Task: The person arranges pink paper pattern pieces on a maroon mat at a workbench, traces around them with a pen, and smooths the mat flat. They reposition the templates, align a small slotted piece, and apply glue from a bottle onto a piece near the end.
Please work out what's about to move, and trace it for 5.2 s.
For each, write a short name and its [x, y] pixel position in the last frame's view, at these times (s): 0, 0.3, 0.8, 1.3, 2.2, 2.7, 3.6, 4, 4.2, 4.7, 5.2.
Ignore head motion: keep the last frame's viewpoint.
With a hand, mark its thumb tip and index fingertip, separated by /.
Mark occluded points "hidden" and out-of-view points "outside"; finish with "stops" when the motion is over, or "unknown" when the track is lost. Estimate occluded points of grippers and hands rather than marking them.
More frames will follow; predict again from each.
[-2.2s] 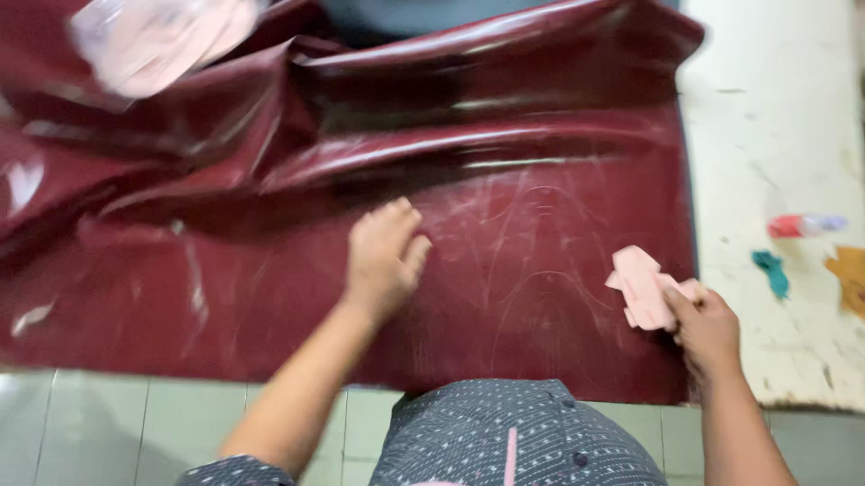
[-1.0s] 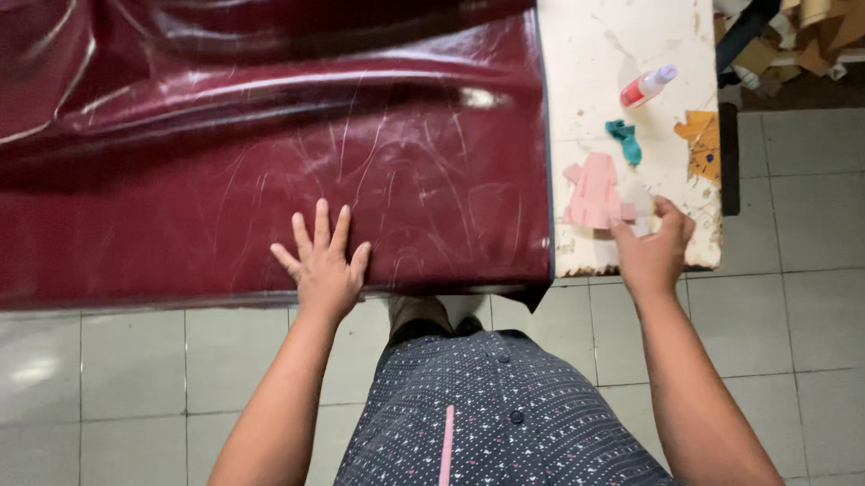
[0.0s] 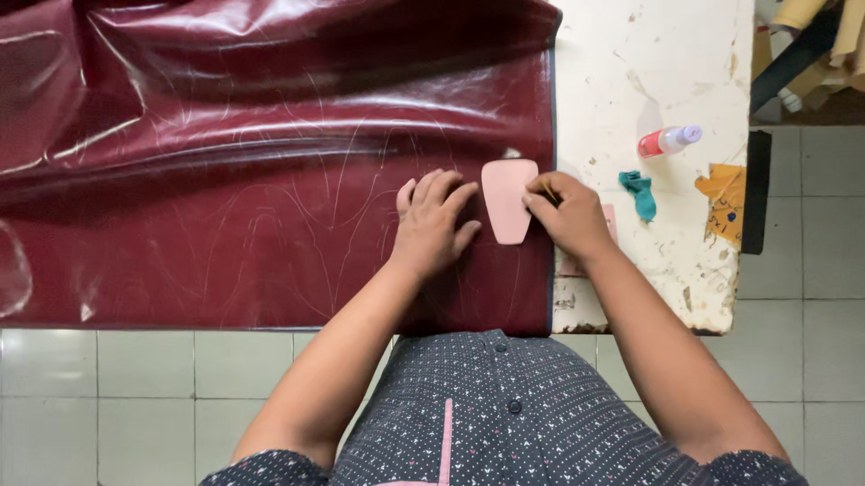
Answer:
pink strip with long slot: hidden hidden hidden [589, 271] [589, 271] [603, 262] [533, 200] [532, 202] [533, 201] [533, 199] [583, 196]
thin marking pen: [549, 193] [543, 183] [533, 166] hidden hidden hidden [564, 214] [561, 216] [560, 215] [558, 215] hidden
right hand: [527, 200]/[531, 189] [536, 188]/[544, 158] [515, 178]/[521, 156] [513, 236]/[521, 203] [607, 229]/[608, 210] [609, 285]/[629, 280] [534, 220]/[542, 227] [532, 223]/[539, 229] [531, 222]/[539, 228] [530, 220]/[540, 227] [582, 216]/[589, 217]

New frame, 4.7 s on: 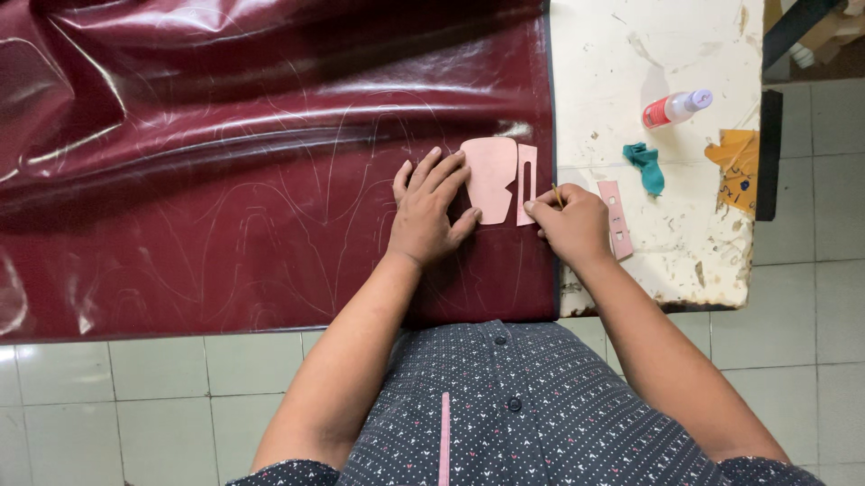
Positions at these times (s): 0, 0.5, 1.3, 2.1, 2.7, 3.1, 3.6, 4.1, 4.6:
pink strip with long slot: [527, 184] [581, 176] [590, 176] stops
thin marking pen: [557, 196] hidden hidden hidden hidden hidden hidden [512, 135] [517, 183]
left hand: [477, 213]/[467, 170] [478, 217]/[475, 177] [480, 216]/[458, 150] [481, 216]/[474, 174] [479, 214]/[476, 178] [511, 227]/[499, 203] [506, 226]/[492, 201] [500, 214]/[495, 197] [497, 211]/[493, 198]
right hand: [529, 203]/[539, 210] [583, 195]/[591, 196] [512, 234]/[512, 205] [514, 235]/[515, 206] [515, 231]/[513, 203] [483, 173]/[488, 174] [462, 164]/[468, 162] [515, 130]/[518, 132] [519, 186]/[524, 182]

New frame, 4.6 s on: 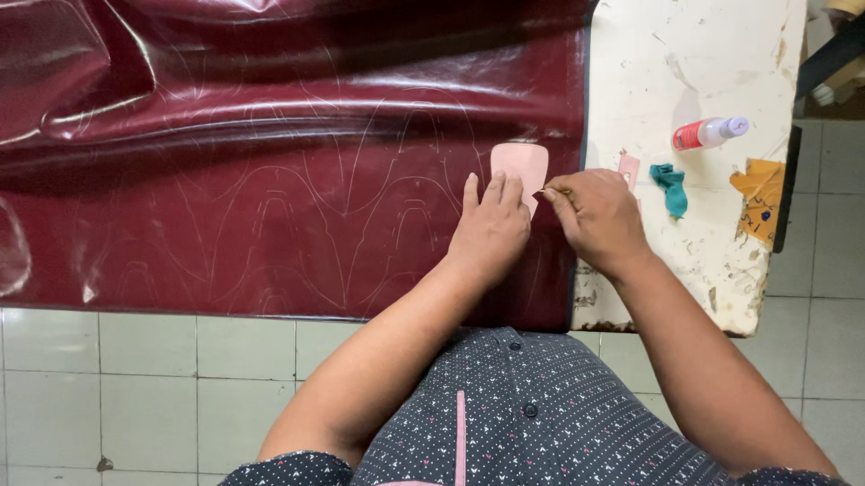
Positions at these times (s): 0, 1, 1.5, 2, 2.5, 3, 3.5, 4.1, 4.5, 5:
maroon glossy leather sheet: [295, 155] [295, 155] [295, 155] [295, 155] [290, 166] [276, 166] [243, 158] [255, 160] stops
pink notched pattern piece: [520, 173] [522, 182] [523, 176] [522, 172] [512, 227] [502, 255] [479, 259] [479, 259] [483, 290] [621, 28]
thin marking pen: [546, 192] [537, 232] [519, 225] hidden hidden hidden hidden hidden hidden hidden
left hand: [520, 218]/[515, 204] [494, 210]/[517, 205] [501, 216]/[514, 204] [493, 210]/[512, 204] [488, 270]/[503, 238] [481, 287]/[490, 249] [377, 221]/[345, 181] [437, 252]/[421, 208] [459, 268]/[456, 229] [446, 262]/[435, 221]
right hand: [548, 194]/[553, 191] [535, 238]/[540, 233] [513, 229]/[518, 224] [511, 212]/[513, 207] [541, 299]/[542, 266] [514, 242]/[518, 195] [551, 129]/[551, 125] [537, 171]/[543, 150] [505, 279]/[513, 263] [635, 117]/[634, 123]

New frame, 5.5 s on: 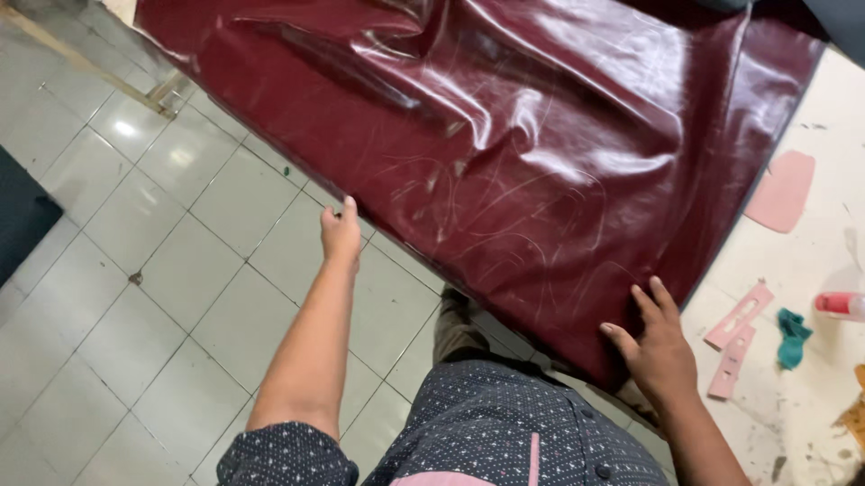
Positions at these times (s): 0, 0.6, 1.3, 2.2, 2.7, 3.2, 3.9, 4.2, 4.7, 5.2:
maroon glossy leather sheet: [493, 155] [444, 118] [431, 118] [446, 72] [478, 96] [473, 120] [480, 94] [488, 110] [489, 133] [489, 133]
pink notched pattern piece: [783, 190] [783, 190] [783, 190] [783, 190] [783, 190] [783, 190] [783, 190] [783, 190] [783, 190] [837, 192]
left hand: [347, 193]/[325, 203] [279, 133]/[286, 156] [275, 127]/[269, 104] [399, 151]/[410, 115] [460, 184]/[452, 143] [465, 178]/[451, 137] [601, 272]/[634, 242] [672, 155]/[692, 118] [588, 303]/[611, 264] [578, 284]/[589, 247]
right hand: [603, 325]/[639, 285] [661, 356]/[713, 377] [681, 396]/[686, 422] [714, 362]/[719, 372] [778, 264]/[769, 263] [680, 250]/[703, 230] [617, 309]/[637, 282] [614, 315]/[634, 285] [767, 318]/[797, 314] [776, 214]/[842, 231]

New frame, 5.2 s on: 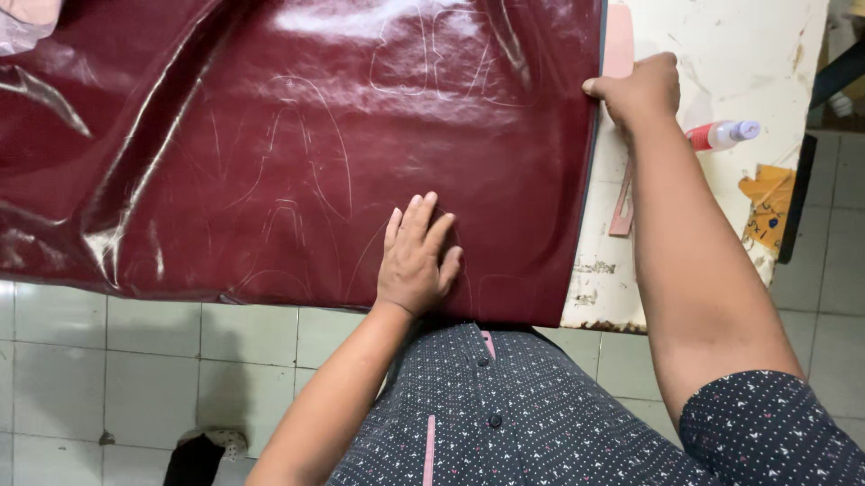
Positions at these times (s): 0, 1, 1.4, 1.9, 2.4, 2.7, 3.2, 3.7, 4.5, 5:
pink notched pattern piece: [618, 43] [568, 151] [531, 232] [526, 233] [527, 236] [525, 236] [527, 236] [526, 237] [497, 233] [506, 237]
left hand: [456, 251]/[445, 214] [470, 259]/[447, 207] [454, 249]/[447, 211] [471, 263]/[480, 231] [448, 254]/[446, 228] [445, 256]/[445, 238] [500, 263]/[502, 227] [491, 260]/[499, 228] [448, 255]/[435, 219] [474, 258]/[439, 212]
right hand: [586, 84]/[644, 68] [588, 176]/[598, 163] [544, 244]/[555, 221] [545, 266]/[554, 241] [544, 273]/[553, 247] [542, 272]/[550, 247] [552, 272]/[559, 248] [548, 286]/[548, 263] [514, 263]/[524, 261] [518, 203]/[524, 180]

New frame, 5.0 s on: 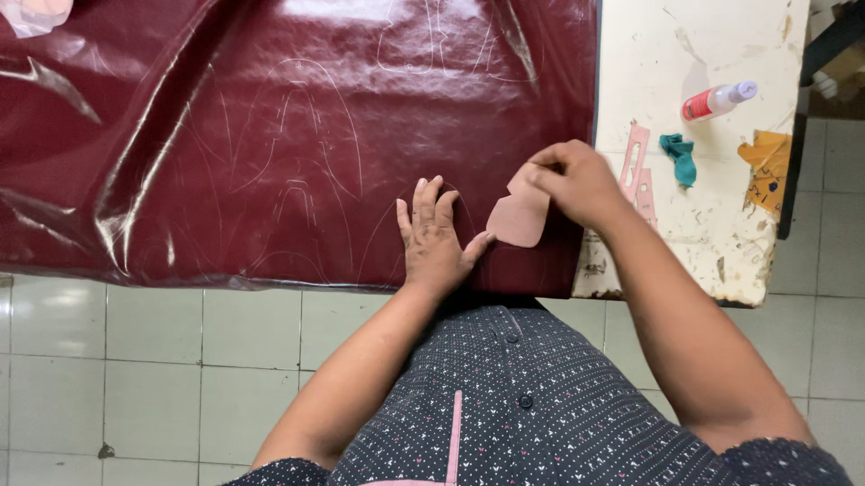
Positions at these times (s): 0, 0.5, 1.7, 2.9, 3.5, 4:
pink notched pattern piece: [522, 208] [502, 204] [505, 199] [496, 200] stops
left hand: [488, 235]/[452, 191] [481, 233]/[463, 189] [494, 237]/[483, 191] [486, 242]/[467, 176] [486, 240]/[477, 188] [485, 237]/[463, 172]
right hand: [531, 177]/[535, 156] [515, 241]/[518, 222] [592, 246]/[603, 227] stops

